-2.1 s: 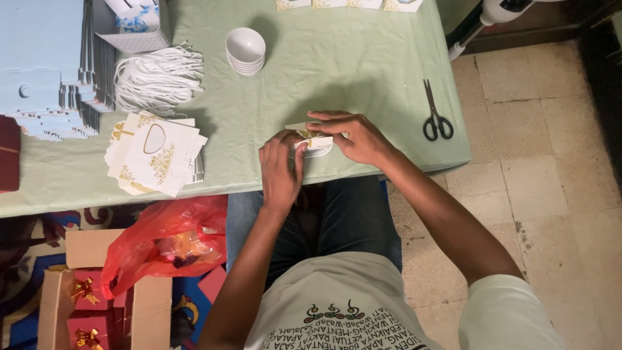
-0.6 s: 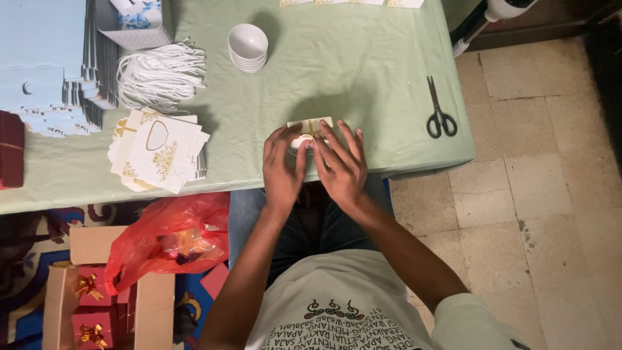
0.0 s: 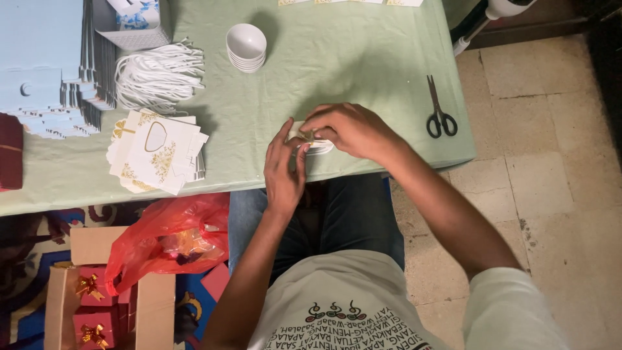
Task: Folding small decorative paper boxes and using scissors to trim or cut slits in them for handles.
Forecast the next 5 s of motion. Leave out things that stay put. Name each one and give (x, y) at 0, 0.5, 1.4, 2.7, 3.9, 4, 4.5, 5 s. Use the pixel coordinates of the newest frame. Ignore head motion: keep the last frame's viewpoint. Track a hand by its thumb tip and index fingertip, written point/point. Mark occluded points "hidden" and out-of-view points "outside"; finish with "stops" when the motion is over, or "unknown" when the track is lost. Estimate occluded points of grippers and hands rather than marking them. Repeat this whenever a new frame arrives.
white and gold gift box with cord handle: (312, 139) (310, 139) (311, 137) (316, 138) (313, 135) (314, 134) (312, 137) (254, 141)
left hand: (305, 144)/(304, 142) (304, 146)/(302, 144) (302, 147)/(301, 147) (326, 139)/(305, 130) (315, 137)/(305, 129) (316, 135)/(303, 127) (313, 140)/(301, 131) (262, 148)/(241, 147)
right hand: (318, 132)/(302, 133) (314, 137)/(295, 145) (322, 130)/(304, 135) (327, 140)/(316, 125) (318, 115)/(312, 97) (318, 115)/(312, 96) (315, 115)/(307, 104) (264, 129)/(256, 116)

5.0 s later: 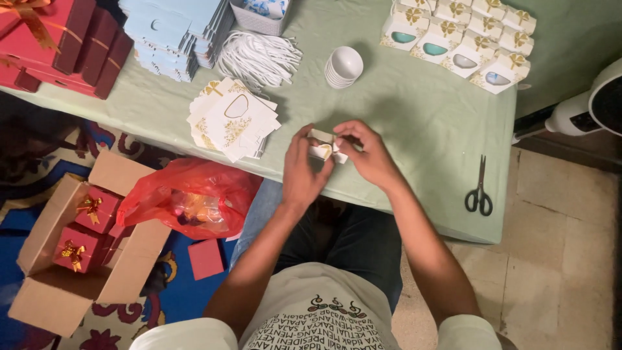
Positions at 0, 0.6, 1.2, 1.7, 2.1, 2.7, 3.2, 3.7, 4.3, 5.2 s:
white and gold gift box with cord handle: (327, 147) (324, 145) (327, 144) (329, 144) (329, 143) (332, 142) (353, 152) stops
left hand: (332, 155)/(316, 147) (330, 154)/(323, 138) (323, 140)/(323, 132) (326, 140)/(325, 134) (328, 137)/(332, 128) (333, 133)/(331, 130) (356, 142)/(357, 137) (356, 139)/(355, 138) (356, 141)/(355, 139) (355, 136)/(356, 127)
right hand: (338, 140)/(336, 127) (335, 143)/(333, 129) (335, 149)/(329, 123) (333, 148)/(327, 129) (329, 150)/(332, 131) (332, 153)/(339, 133) (348, 160)/(362, 141) (346, 163)/(369, 142) (353, 154)/(359, 147) (349, 160)/(352, 152)

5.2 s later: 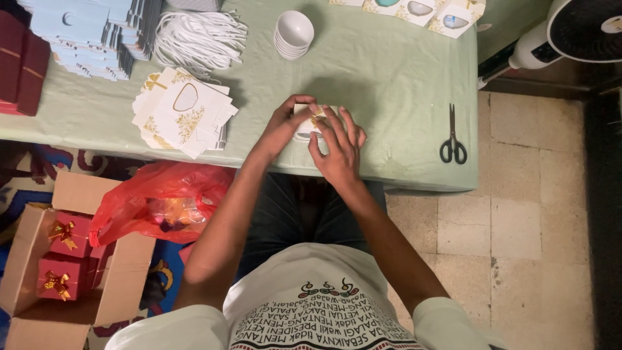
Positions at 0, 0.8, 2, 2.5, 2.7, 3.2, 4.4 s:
white and gold gift box with cord handle: (313, 122) (316, 121) (366, 6) outside outside outside (353, 5)
left hand: (315, 105)/(315, 96) (311, 114)/(302, 97) (355, 42)/(342, 1) (355, 35)/outside (353, 32)/outside (355, 33)/(330, 0) (191, 136)/(185, 128)
right hand: (314, 132)/(315, 123) (321, 134)/(326, 114) (370, 40)/(392, 17) (363, 35)/(377, 7) (362, 34)/(375, 7) (359, 30)/(375, 6) (221, 116)/(222, 94)

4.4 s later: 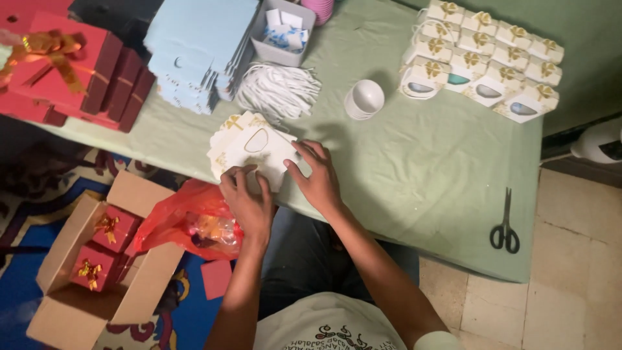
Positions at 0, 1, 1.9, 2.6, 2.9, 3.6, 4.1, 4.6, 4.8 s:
white and gold foldable paper box: (260, 154) (263, 154) (301, 156) (380, 173) (378, 171) (370, 166) (372, 168) stops
left hand: (257, 176)/(254, 169) (261, 185)/(227, 174) (277, 180)/(264, 159) (373, 211)/(359, 162) (374, 209)/(358, 160) (358, 197)/(351, 155) (362, 190)/(349, 154) (363, 182)/(353, 158) (364, 182)/(356, 161)
right hand: (287, 162)/(292, 143) (272, 155)/(284, 138) (322, 173)/(334, 147) (389, 200)/(413, 175) (377, 204)/(410, 177) (375, 200)/(400, 181) (379, 204)/(404, 181) stops

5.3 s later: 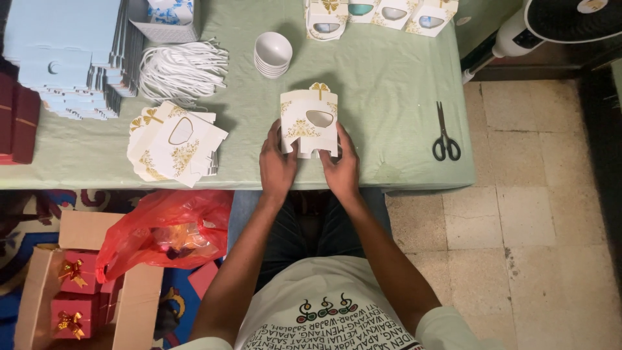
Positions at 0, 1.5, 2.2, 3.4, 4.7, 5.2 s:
white and gold foldable paper box: (309, 121) (302, 132) (306, 132) (306, 138) stops
left hand: (293, 142)/(278, 119) (275, 131)/(258, 116) (277, 135)/(260, 122) (301, 167)/(289, 127) (309, 167)/(306, 145) (305, 165)/(303, 143)
right hand: (324, 150)/(339, 121) (337, 135)/(345, 113) (304, 166)/(326, 118) (311, 166)/(324, 130) (307, 165)/(319, 140) (311, 161)/(321, 140)

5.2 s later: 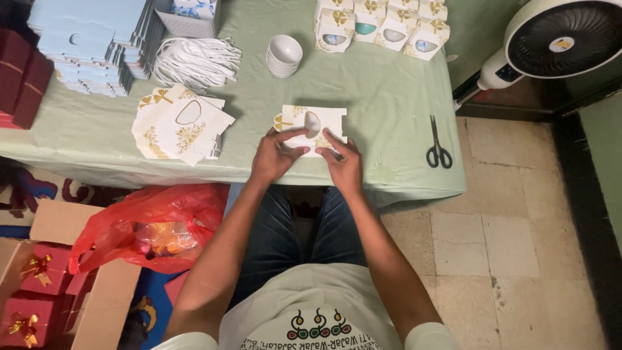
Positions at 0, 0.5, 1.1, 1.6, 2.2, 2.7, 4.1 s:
white and gold foldable paper box: (311, 129) (314, 125) (312, 131) (312, 131) (323, 117) (313, 119) (325, 131)
left hand: (308, 150)/(308, 129) (308, 145)/(311, 136) (303, 147)/(304, 141) (301, 146)/(304, 145) (314, 138)/(275, 121) (302, 113)/(283, 113) (326, 151)/(310, 119)
right hand: (313, 150)/(324, 131) (320, 146)/(324, 135) (317, 150)/(314, 145) (321, 150)/(316, 148) (323, 141)/(328, 133) (345, 146)/(374, 123) (342, 148)/(353, 121)

